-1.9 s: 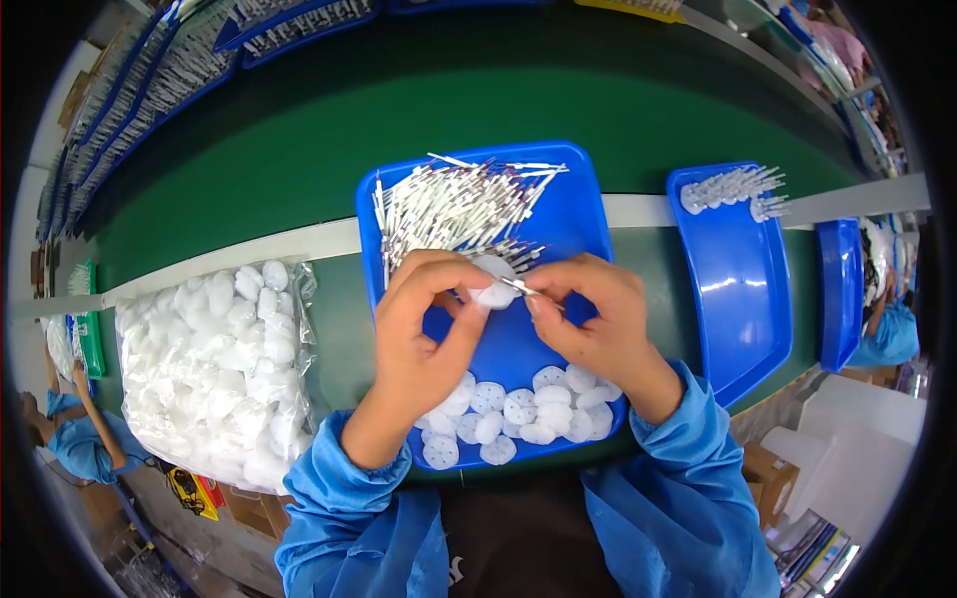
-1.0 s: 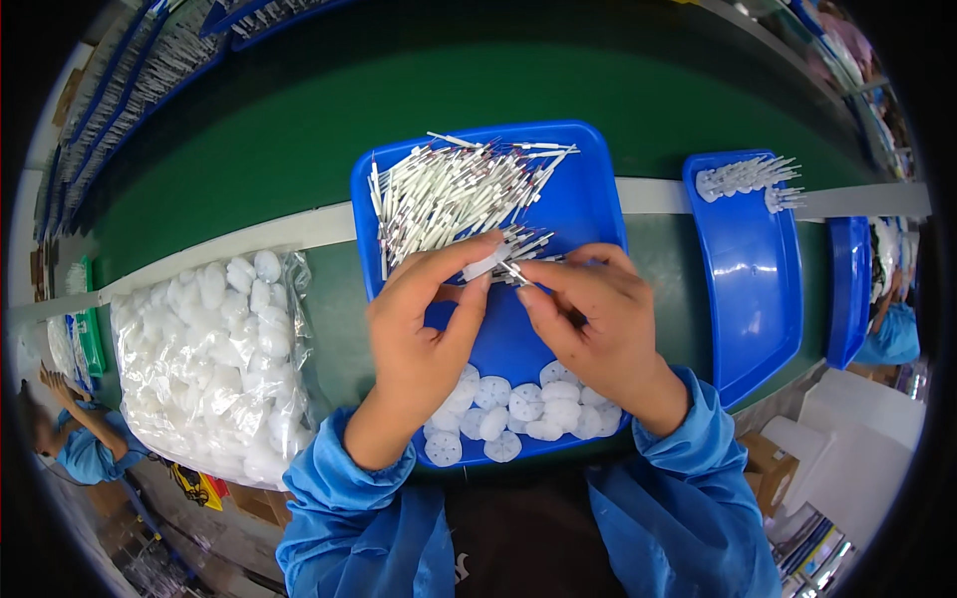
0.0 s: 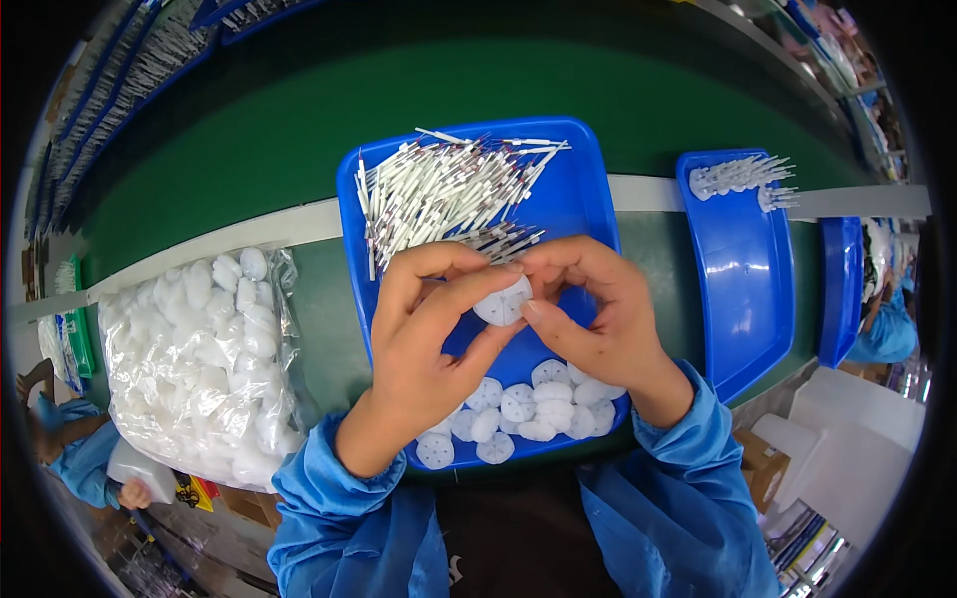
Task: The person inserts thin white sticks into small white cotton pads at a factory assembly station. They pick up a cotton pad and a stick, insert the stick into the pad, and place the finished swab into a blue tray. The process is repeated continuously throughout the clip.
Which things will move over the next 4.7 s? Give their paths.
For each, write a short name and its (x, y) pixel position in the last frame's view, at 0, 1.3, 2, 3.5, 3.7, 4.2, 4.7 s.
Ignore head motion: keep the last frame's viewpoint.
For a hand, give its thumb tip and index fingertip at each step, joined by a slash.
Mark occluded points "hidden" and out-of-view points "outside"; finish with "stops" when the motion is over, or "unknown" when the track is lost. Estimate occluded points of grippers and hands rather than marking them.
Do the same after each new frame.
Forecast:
white perforated disc: (502, 298) (442, 347) (468, 280) (497, 314) (503, 324) (447, 321) (454, 295)
thin white stick: hidden (465, 397) (502, 325) hidden hidden (469, 368) (476, 348)
thin white stick: hidden hidden (526, 301) hidden hidden (480, 371) (494, 340)
left hand: (506, 322)/(506, 272) (461, 365)/(460, 330) (466, 298)/(473, 253) (501, 339)/(500, 289) (504, 343)/(505, 295) (460, 338)/(465, 295) (457, 309)/(460, 265)
right hand: (522, 314)/(517, 263) (554, 305)/(545, 287) (521, 311)/(522, 289) (518, 325)/(516, 283) (519, 323)/(520, 291) (541, 285)/(534, 266) (563, 284)/(571, 262)

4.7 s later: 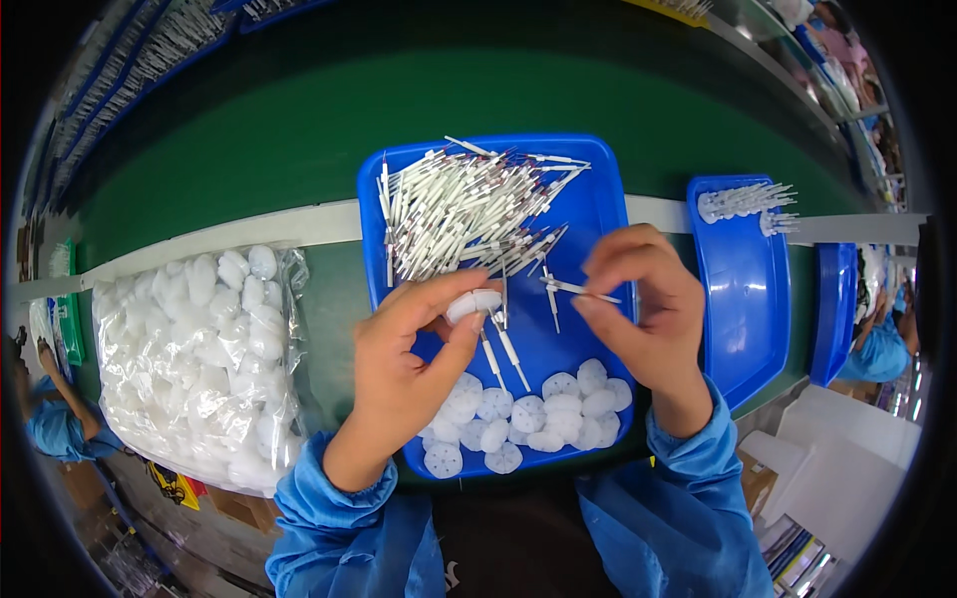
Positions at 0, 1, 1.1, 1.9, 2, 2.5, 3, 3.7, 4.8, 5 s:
white perforated disc: (473, 305) (492, 311) (493, 311) (510, 317) (512, 321) (526, 340) (495, 343) (493, 320) (477, 300) (478, 298)
thin white stick: (492, 359) (508, 355) (508, 355) hidden hidden hidden (486, 395) (495, 378) (485, 355) (492, 351)
thin white stick: (510, 351) (526, 342) (524, 342) hidden hidden hidden (504, 388) (513, 370) (496, 350) (502, 345)
thin white stick: (580, 290) (523, 311) (522, 312) hidden hidden hidden (519, 391) (530, 363) (520, 340) (522, 331)
thin white stick: (552, 302) (552, 302) (552, 302) (552, 302) (552, 302) (552, 302) (548, 298) (543, 331) (530, 322) (529, 317)
left hand: (473, 319)/(480, 276) (479, 323)/(499, 282) (480, 324)/(502, 284) (512, 346)/(506, 293) (507, 342)/(512, 298) (508, 354)/(539, 314) (498, 352)/(511, 303) (484, 338)/(498, 293) (464, 320)/(475, 281) (465, 322)/(473, 282)
right hand: (579, 299)/(590, 279) (523, 331)/(526, 311) (522, 332)/(525, 314) (540, 326)/(542, 287) (534, 339)/(530, 299) (537, 343)/(540, 316) (578, 325)/(563, 302) (535, 343)/(545, 325) (538, 337)/(535, 320) (535, 335)/(535, 317)

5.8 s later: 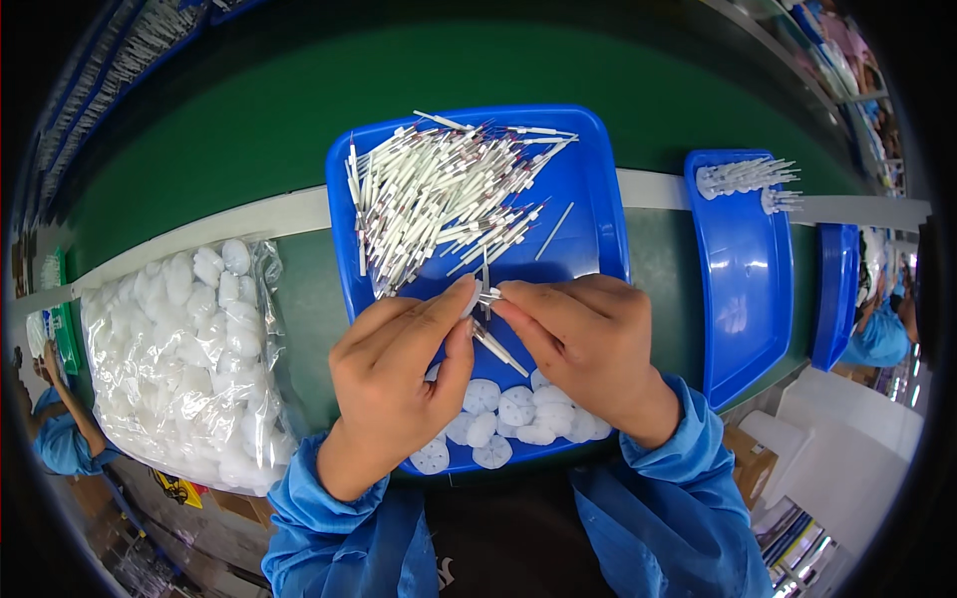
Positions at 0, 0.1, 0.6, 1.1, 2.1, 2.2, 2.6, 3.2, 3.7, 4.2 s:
white perforated disc: (471, 299) (469, 304) (482, 315) (504, 330) (423, 295) (424, 292) (427, 284) (463, 305) (463, 304) (472, 306)
thin white stick: (486, 269) (486, 269) (486, 269) (486, 269) (486, 269) (487, 273) (491, 288) (497, 313) (498, 308) (498, 302)
thin translucent stick: (555, 230) (555, 230) (555, 230) (555, 230) (544, 246) (544, 189) (569, 200) stops
left hand: (455, 325)/(467, 283) (458, 331)/(464, 289) (485, 347)/(477, 285) (491, 353)/(509, 305) (400, 318)/(427, 239) (404, 326)/(427, 246) (400, 301)/(404, 243) (444, 332)/(451, 285) (452, 334)/(456, 288) (458, 331)/(469, 288)
right hand: (505, 309)/(510, 290) (502, 313)/(507, 295) (521, 317)/(518, 277) (523, 333)/(527, 305) (576, 248)/(572, 239) (576, 230)/(568, 216) (542, 325)/(536, 316) (511, 323)/(507, 304) (505, 329)/(506, 304) (508, 318)/(522, 297)

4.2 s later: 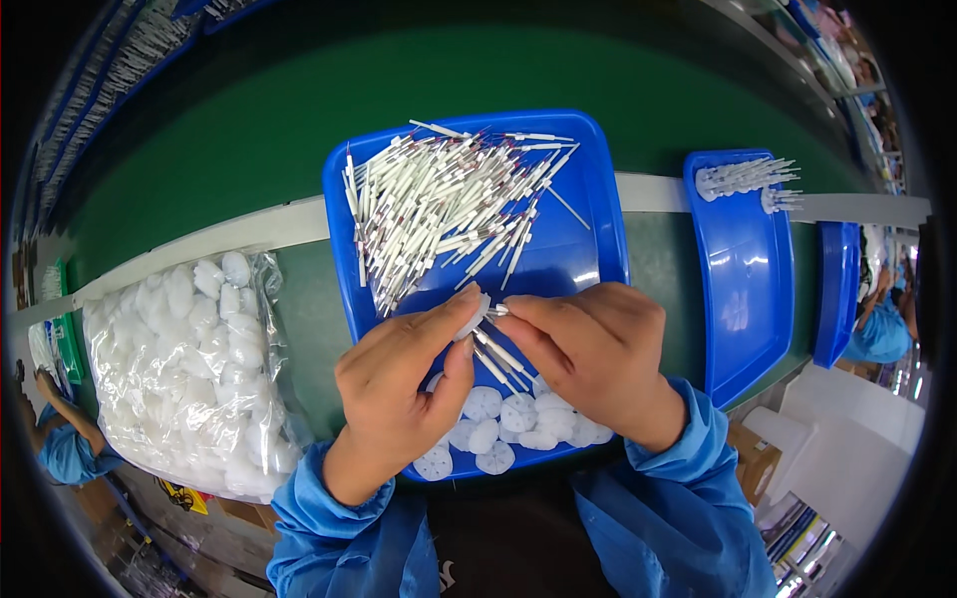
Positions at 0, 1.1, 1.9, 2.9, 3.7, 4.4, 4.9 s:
white perforated disc: (473, 315) (484, 340) (498, 354) (527, 340) (766, 206) stops
white perforated disc: hidden hidden hidden hidden (453, 392) (463, 396) (427, 193)
left hand: (459, 339)/(469, 297) (490, 364)/(490, 317) (495, 361)/(507, 321) (493, 335)/(502, 318) (452, 380)/(462, 345) (446, 401)/(473, 383) (434, 209)/(424, 170)
right hand: (509, 325)/(522, 305) (510, 354)/(499, 300) (521, 340)/(515, 305) (545, 339)/(541, 326) (745, 226)/(753, 220) (583, 214)/(579, 209) (557, 170)/(559, 162)

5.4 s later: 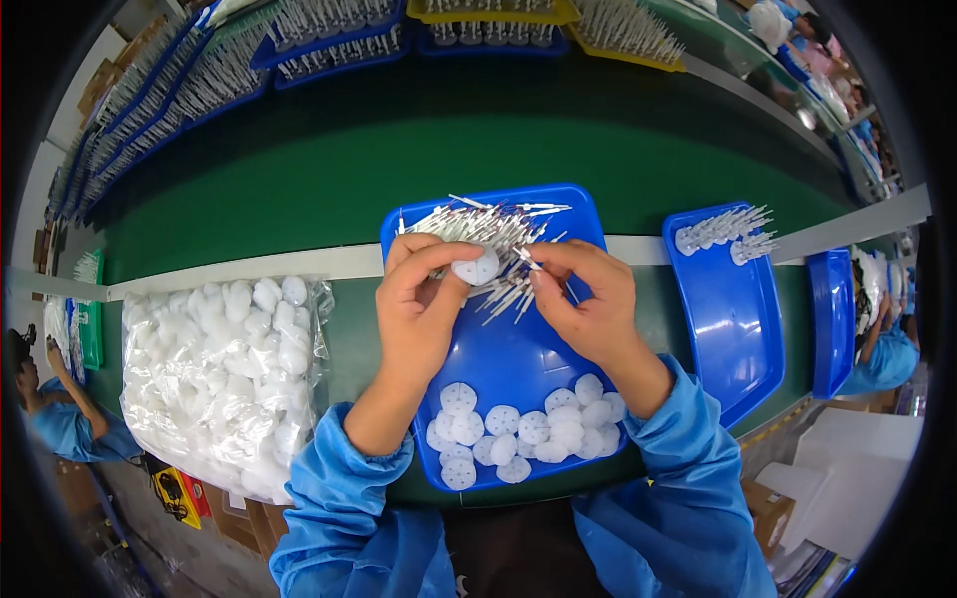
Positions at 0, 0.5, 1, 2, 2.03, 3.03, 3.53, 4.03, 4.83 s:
white perforated disc: (476, 266) (474, 256) (486, 267) (506, 286) (506, 287) (462, 263) (486, 268) (477, 269) (501, 289)
thin white stick: (529, 262) (519, 274) (510, 264) hidden hidden (499, 304) (519, 307) (505, 301) hidden
thin white stick: hidden hidden hidden hidden hidden hidden (553, 273) (541, 290) (516, 283)
left hand: (467, 274)/(472, 245) (474, 274)/(466, 235) (484, 284)/(487, 247) (510, 307)/(513, 265) (509, 307)/(513, 267) (470, 272)/(476, 238) (492, 280)/(489, 239) (481, 280)/(484, 243) (492, 302)/(504, 268)
right hand: (530, 279)/(526, 256) (520, 289)/(513, 264) (513, 279)/(522, 265) (512, 294)/(515, 262) (512, 294)/(515, 263) (551, 317)/(539, 303) (542, 282)/(544, 264) (528, 292)/(527, 272) (517, 293)/(521, 282)

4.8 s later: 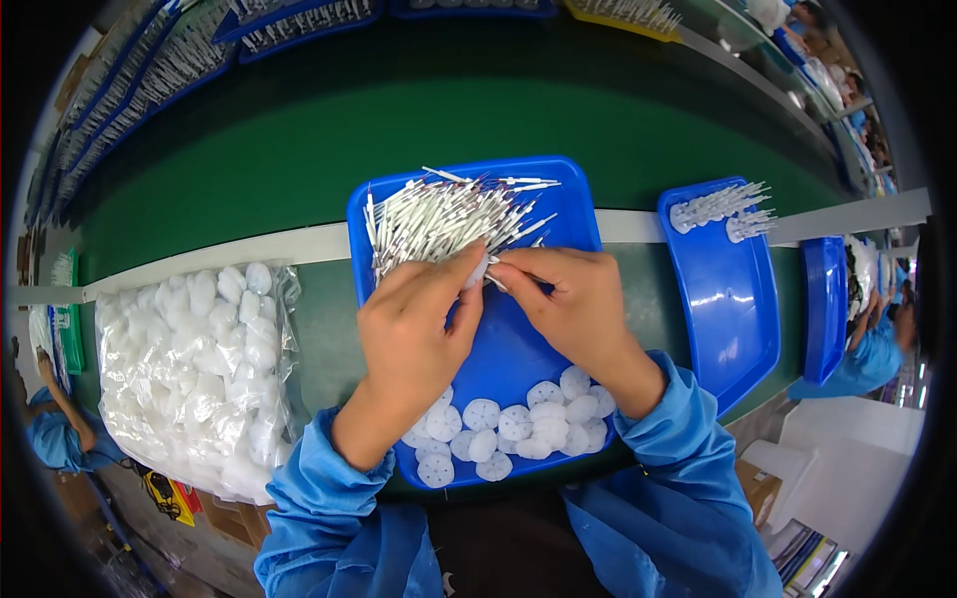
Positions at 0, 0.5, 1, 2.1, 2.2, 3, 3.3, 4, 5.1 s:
white perforated disc: (477, 271) (481, 265) (496, 279) (449, 261) (449, 259) (460, 249) (461, 251) (475, 262) (487, 273)
thin white stick: hidden hidden hidden (471, 320) (467, 318) (482, 301) (488, 304) (494, 306) hidden
thin white stick: (495, 263) hidden hidden (480, 309) (480, 306) (500, 290) (503, 290) hidden hidden
thin white stick: hidden hidden hidden (542, 258) (543, 257) (536, 264) (521, 266) (496, 256) hidden
left hand: (469, 284)/(480, 248) (496, 288)/(481, 237) (495, 293)/(503, 251) (460, 267)/(467, 236) (459, 264)/(465, 231) (461, 261)/(466, 222) (462, 264)/(464, 225) (466, 277)/(481, 236) (489, 295)/(496, 242)
right hand: (496, 274)/(500, 262) (513, 268)/(510, 232) (504, 285)/(506, 248) (559, 272)/(555, 255) (559, 267)/(554, 251) (525, 277)/(528, 264) (506, 269)/(505, 251) (499, 269)/(508, 258) (508, 281)/(506, 245)

